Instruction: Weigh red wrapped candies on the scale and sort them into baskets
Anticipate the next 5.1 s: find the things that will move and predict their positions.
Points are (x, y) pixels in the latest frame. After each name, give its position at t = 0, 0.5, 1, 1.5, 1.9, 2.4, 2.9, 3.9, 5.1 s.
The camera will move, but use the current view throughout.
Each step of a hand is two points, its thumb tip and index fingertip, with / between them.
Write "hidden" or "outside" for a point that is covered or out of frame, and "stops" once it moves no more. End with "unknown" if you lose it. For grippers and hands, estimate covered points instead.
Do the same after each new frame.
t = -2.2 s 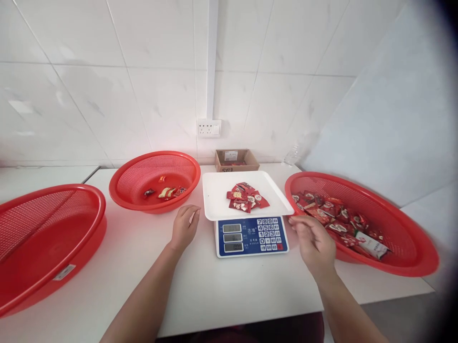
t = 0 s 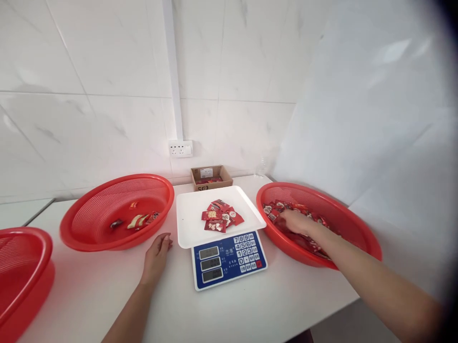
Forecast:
small orange-red candy: hidden (241, 202) (229, 205) (230, 204) (227, 208) stops
dark red wrapped candy: hidden hidden hidden hidden hidden (234, 218) (256, 210) hidden (278, 283)
right hand: (280, 217)/(282, 219) (242, 204)/(238, 204) (235, 208)/(225, 203) (232, 207)/(226, 201) (235, 223)/(221, 218) (236, 218)/(231, 222) (251, 201)/(250, 199) (232, 209)/(228, 209) (268, 257)/(266, 265)

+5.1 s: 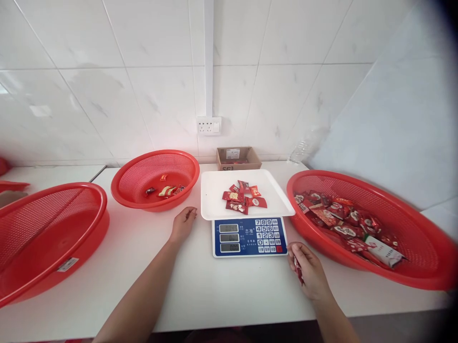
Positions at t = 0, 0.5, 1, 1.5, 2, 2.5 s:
small orange-red candy: (255, 191) (255, 191) (257, 189) (258, 187) (264, 182) (264, 181)
dark red wrapped candy: (298, 270) (296, 256) (253, 199) (254, 204) stops
right hand: (291, 244)/(288, 251) (299, 233)/(289, 237) (251, 188)/(248, 186) (254, 187)/(256, 187) (258, 184)/(258, 182) (265, 186)/(258, 181)

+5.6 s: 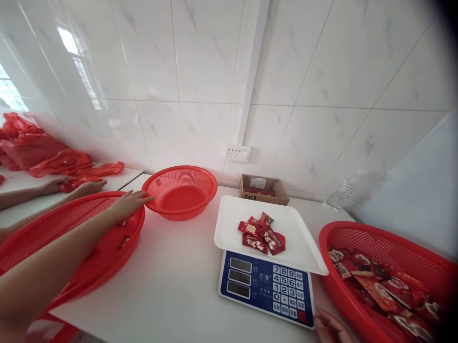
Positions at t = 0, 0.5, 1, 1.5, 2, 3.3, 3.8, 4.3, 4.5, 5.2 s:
small orange-red candy: hidden hidden hidden hidden hidden hidden hidden (331, 306) (298, 249) (273, 221)
dark red wrapped candy: (273, 242) (273, 242) (273, 242) (273, 242) (273, 242) (273, 228) (207, 192) hidden hidden hidden
handful of red wrapped candies: (254, 234) (254, 234) (254, 234) (257, 230) (230, 202) hidden hidden (182, 206) stops
left hand: (134, 209)/(153, 199) (185, 218)/(183, 221) (244, 234)/(244, 214) (266, 245)/(264, 226) (237, 205)/(237, 204) (288, 239)/(280, 232) (217, 187)/(218, 186) (196, 231)/(199, 225) (202, 245)/(205, 239) (211, 242)/(211, 241)

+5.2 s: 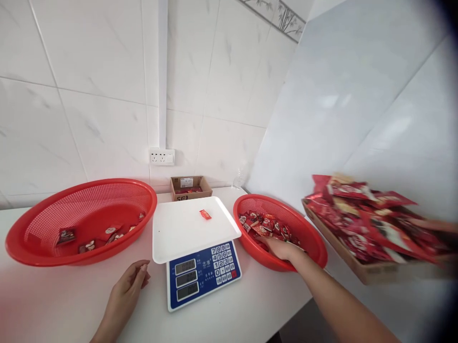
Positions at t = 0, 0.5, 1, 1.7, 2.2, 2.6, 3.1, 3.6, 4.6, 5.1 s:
red and yellow snack packet: hidden (258, 229) (268, 201) (209, 202) (214, 203) (198, 208) (197, 212) stops
small dark red candy packet: hidden hidden hidden (203, 213) (203, 231) stops
red and white wrapped candy: hidden hidden hidden hidden hidden hidden hidden hidden (271, 222) (259, 212)
left hand: (150, 266)/(150, 264) (149, 265)/(149, 266) (147, 263)/(149, 265) (145, 266)/(148, 268) outside (136, 274)/(118, 254) (136, 269)/(127, 250) (137, 268)/(130, 249) (143, 271)/(141, 255) (141, 269)/(140, 256)

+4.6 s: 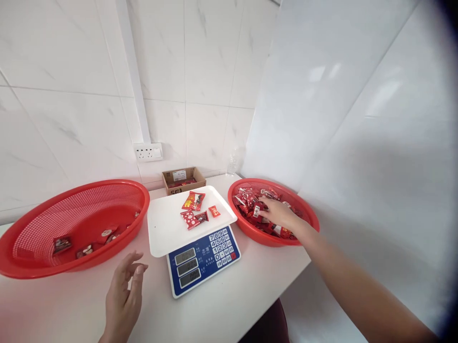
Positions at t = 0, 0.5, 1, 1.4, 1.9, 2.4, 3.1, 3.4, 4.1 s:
red and white wrapped candy: (265, 204) (252, 195) (207, 206) (209, 213) stops
red wrapped candy: hidden hidden hidden hidden (253, 195) (199, 207) (197, 216) stops
left hand: (141, 268)/(137, 253) (138, 266)/(137, 254) (138, 266)/(138, 254) (138, 266)/(138, 253) (140, 266)/(140, 254) (136, 266)/(137, 253) (136, 267)/(138, 254) (140, 267)/(141, 254) (184, 237)/(183, 220)
right hand: (259, 211)/(256, 197) (251, 198)/(245, 194) (200, 210)/(199, 201) (210, 203)/(208, 194) (249, 199)/(249, 190) (194, 209)/(189, 194) (246, 230)/(240, 225) (249, 250)/(243, 247) (245, 250)/(239, 247)

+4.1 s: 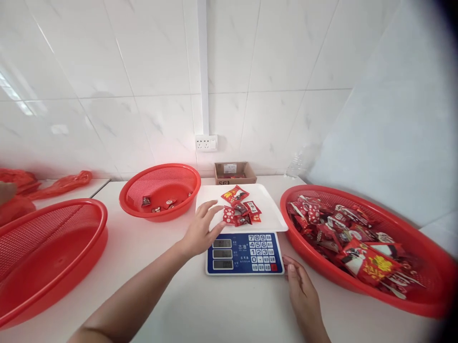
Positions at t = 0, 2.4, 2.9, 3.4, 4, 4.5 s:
small round red basket: (160, 191) (120, 198) (130, 192) (148, 194) stops
red candy packet with white dots: (230, 215) (230, 215) (230, 215) (230, 215) (232, 209) (168, 187)
red wrapped candy: (240, 209) (240, 209) (240, 209) (240, 209) (239, 207) (173, 186)
left hand: (223, 223)/(224, 208) (98, 228)/(126, 215) (152, 206)/(153, 201) (218, 215)/(217, 195) (245, 217)/(236, 205) (183, 185)/(176, 183)

